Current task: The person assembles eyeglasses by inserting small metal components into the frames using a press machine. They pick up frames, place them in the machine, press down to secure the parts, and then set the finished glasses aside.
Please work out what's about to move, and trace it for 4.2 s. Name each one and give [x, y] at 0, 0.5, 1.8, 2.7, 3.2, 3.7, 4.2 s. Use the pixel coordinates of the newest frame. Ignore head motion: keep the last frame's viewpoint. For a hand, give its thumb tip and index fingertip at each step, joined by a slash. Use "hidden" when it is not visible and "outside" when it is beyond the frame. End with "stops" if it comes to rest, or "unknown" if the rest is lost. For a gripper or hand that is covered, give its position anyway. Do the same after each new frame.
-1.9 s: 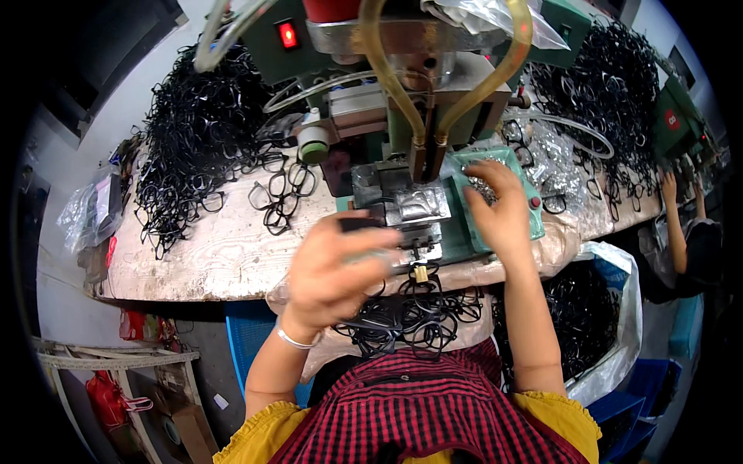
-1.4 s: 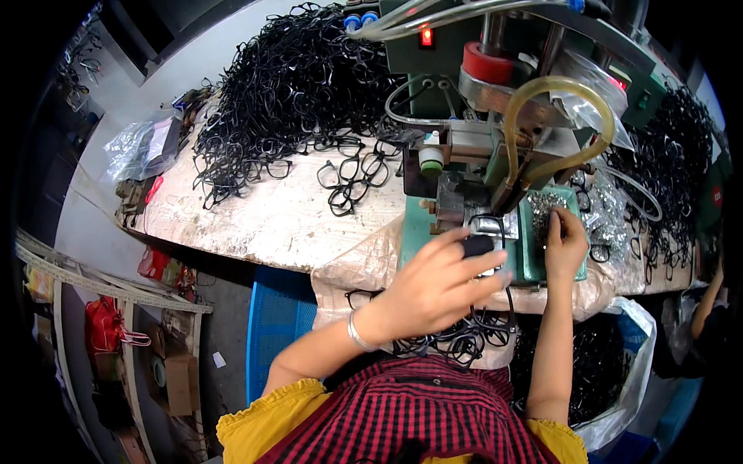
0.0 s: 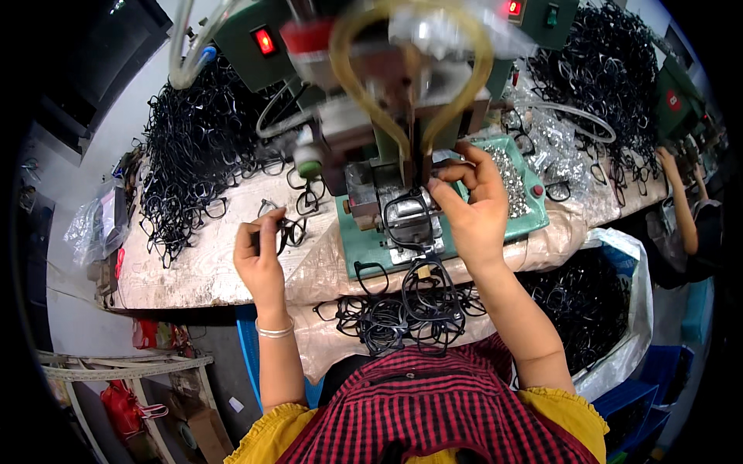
black eyeglass frame: [286, 231] [419, 239] [448, 243] hidden hidden hidden hidden
black eyeglass frame: [305, 190] [305, 190] [320, 189] [312, 282] [420, 244] [427, 256] [427, 256]
left hand: [268, 220]/[274, 230] [457, 296]/[434, 300] [313, 171]/[308, 178] [328, 281]/[320, 272] [422, 268]/[428, 258] [227, 267]/[219, 251] [261, 211]/[263, 212]
right hand: [432, 184]/[450, 146] [469, 183]/[469, 162] [481, 171]/[479, 163] [424, 187]/[441, 140] [488, 193]/[489, 183] [546, 194]/[542, 186] [541, 221]/[542, 213]

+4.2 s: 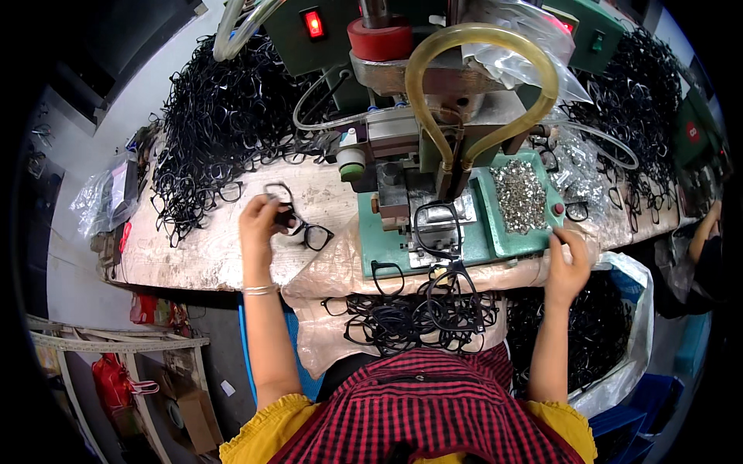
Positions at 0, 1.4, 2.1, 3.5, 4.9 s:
black eyeglass frame: [287, 210] [446, 255] [442, 267] [442, 267] hidden
black eyeglass frame: [304, 232] [304, 232] [299, 215] [352, 273] [437, 257]
left hand: [277, 200]/[279, 202] [438, 278]/[451, 272] [306, 237]/[309, 217] [357, 279]/[363, 271] [441, 279]/[451, 271]
right hand: [557, 238]/[559, 231] [520, 200]/[523, 194] [535, 190]/[536, 183] [444, 198]/[463, 161] [537, 230]/[545, 214]

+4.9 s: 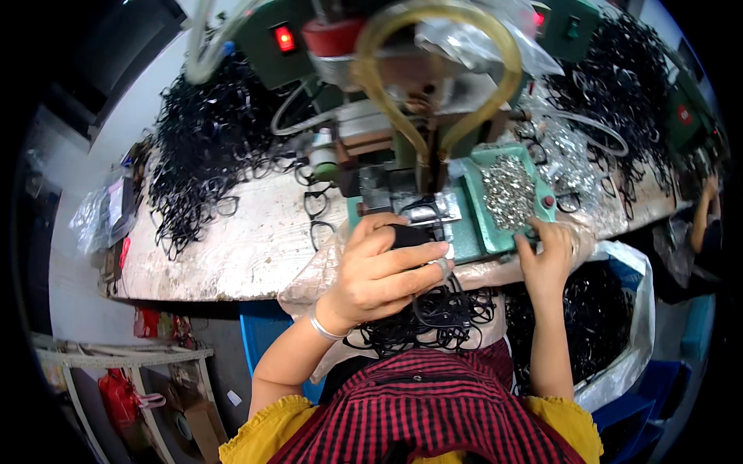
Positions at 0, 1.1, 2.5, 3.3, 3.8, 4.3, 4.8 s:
black eyeglass frame: [430, 258] [471, 253] hidden hidden hidden hidden hidden
black eyeglass frame: [318, 219] [318, 219] [437, 269] [419, 282] [419, 282] hidden hidden
black eyeglass frame: hidden hidden hidden hidden [285, 212] [301, 269] [294, 176]
left hand: [431, 279]/[440, 269] [243, 196]/[240, 192] [441, 283]/[449, 266] [258, 204]/[262, 193] [289, 207]/[288, 201] [304, 273]/[306, 256] [316, 192]/[300, 172]
right hand: [529, 226]/[536, 210] [556, 241]/[557, 234] [505, 189]/[508, 175] [517, 181]/[517, 173] [470, 198]/[475, 174] [433, 193]/[451, 152] [428, 198]/[459, 152]

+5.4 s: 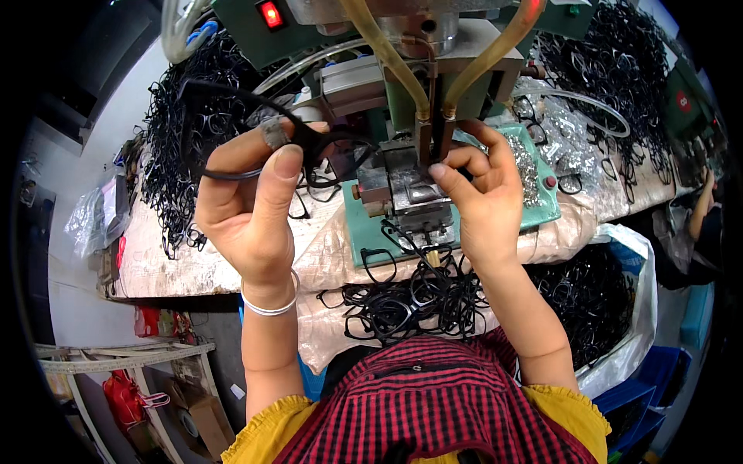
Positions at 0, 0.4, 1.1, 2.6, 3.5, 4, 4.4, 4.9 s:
black eyeglass frame: [276, 137] [409, 255] [433, 249] [433, 249] hidden hidden hidden hidden
black eyeglass frame: hidden hidden hidden [277, 207] [440, 264] [429, 247] stops
black eyeglass frame: hidden hidden hidden hidden hidden [235, 184] [244, 187] [271, 230]
left hand: [289, 159]/[275, 134] [395, 257]/[403, 246] [298, 266]/[289, 257] [272, 236]/[255, 224] [449, 307]/[428, 294] [260, 196]/[259, 196] [260, 183]/[262, 193] [260, 210]/[279, 214]
right hand: [436, 172]/[459, 125] [460, 194]/[464, 135] [524, 179]/[523, 170] [437, 173]/[456, 129] [528, 169]/[529, 161] [527, 148]/[525, 139] [551, 191]/[551, 180] [448, 171]/[467, 134]

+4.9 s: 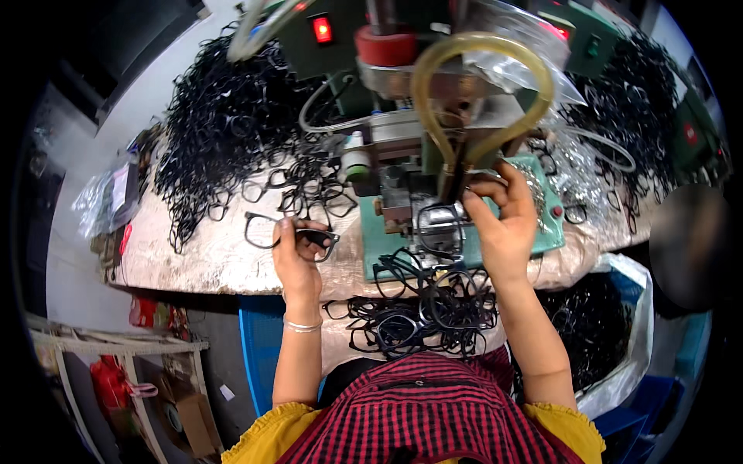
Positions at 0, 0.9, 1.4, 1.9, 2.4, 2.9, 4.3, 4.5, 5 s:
black eyeglass frame: [290, 235] [272, 275] [285, 180] [450, 259] [445, 273] hidden hidden hidden hidden
black eyeglass frame: hidden hidden hidden hidden hidden hidden hidden [276, 178] [299, 202]
left hand: [282, 215]/[300, 221] [247, 235]/[304, 223] [292, 138]/[326, 138] [465, 245]/[475, 263] [421, 273]/[425, 315] [439, 194]/[459, 216] [310, 203]/[296, 172] [272, 180]/[264, 165] [295, 159]/[314, 128]
right hand: [468, 197]/[489, 163] [466, 197]/[464, 187] [466, 200]/[482, 157] [536, 200]/[540, 196] [538, 202]/[544, 193] [543, 192]/[543, 185] [524, 236]/[527, 227] [476, 208]/[481, 194] [450, 199]/[470, 165]

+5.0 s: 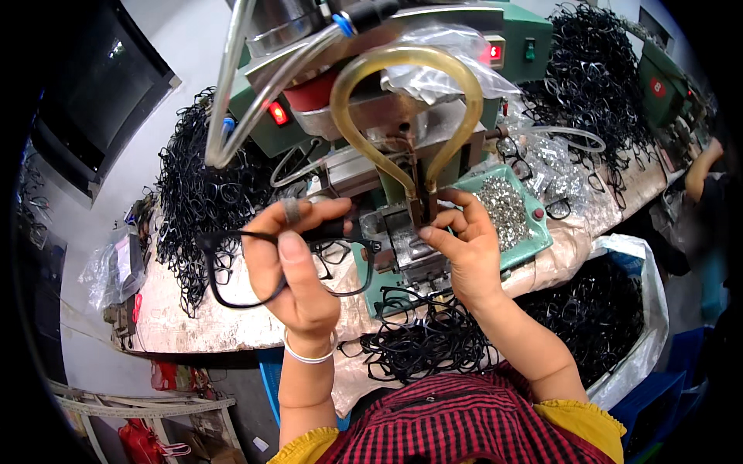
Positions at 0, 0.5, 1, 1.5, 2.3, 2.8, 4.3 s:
black eyeglass frame: [290, 264] [434, 285] [436, 287] [436, 287] [436, 287] hidden hidden
black eyeglass frame: [295, 274] [295, 274] [295, 274] [295, 274] [307, 281] [295, 301] [441, 284]
left hand: [279, 232]/[290, 201] [440, 270]/[455, 282] [374, 285]/[398, 292] [245, 306]/[244, 282] [305, 274]/[299, 277] [294, 290]/[288, 296] [314, 244]/[306, 243]
right hand: [425, 232]/[438, 195] [524, 200]/[533, 175] [509, 226]/[513, 221] [503, 213]/[500, 206] [449, 225]/[457, 201] [452, 258]/[454, 211] [500, 208]/[500, 203]

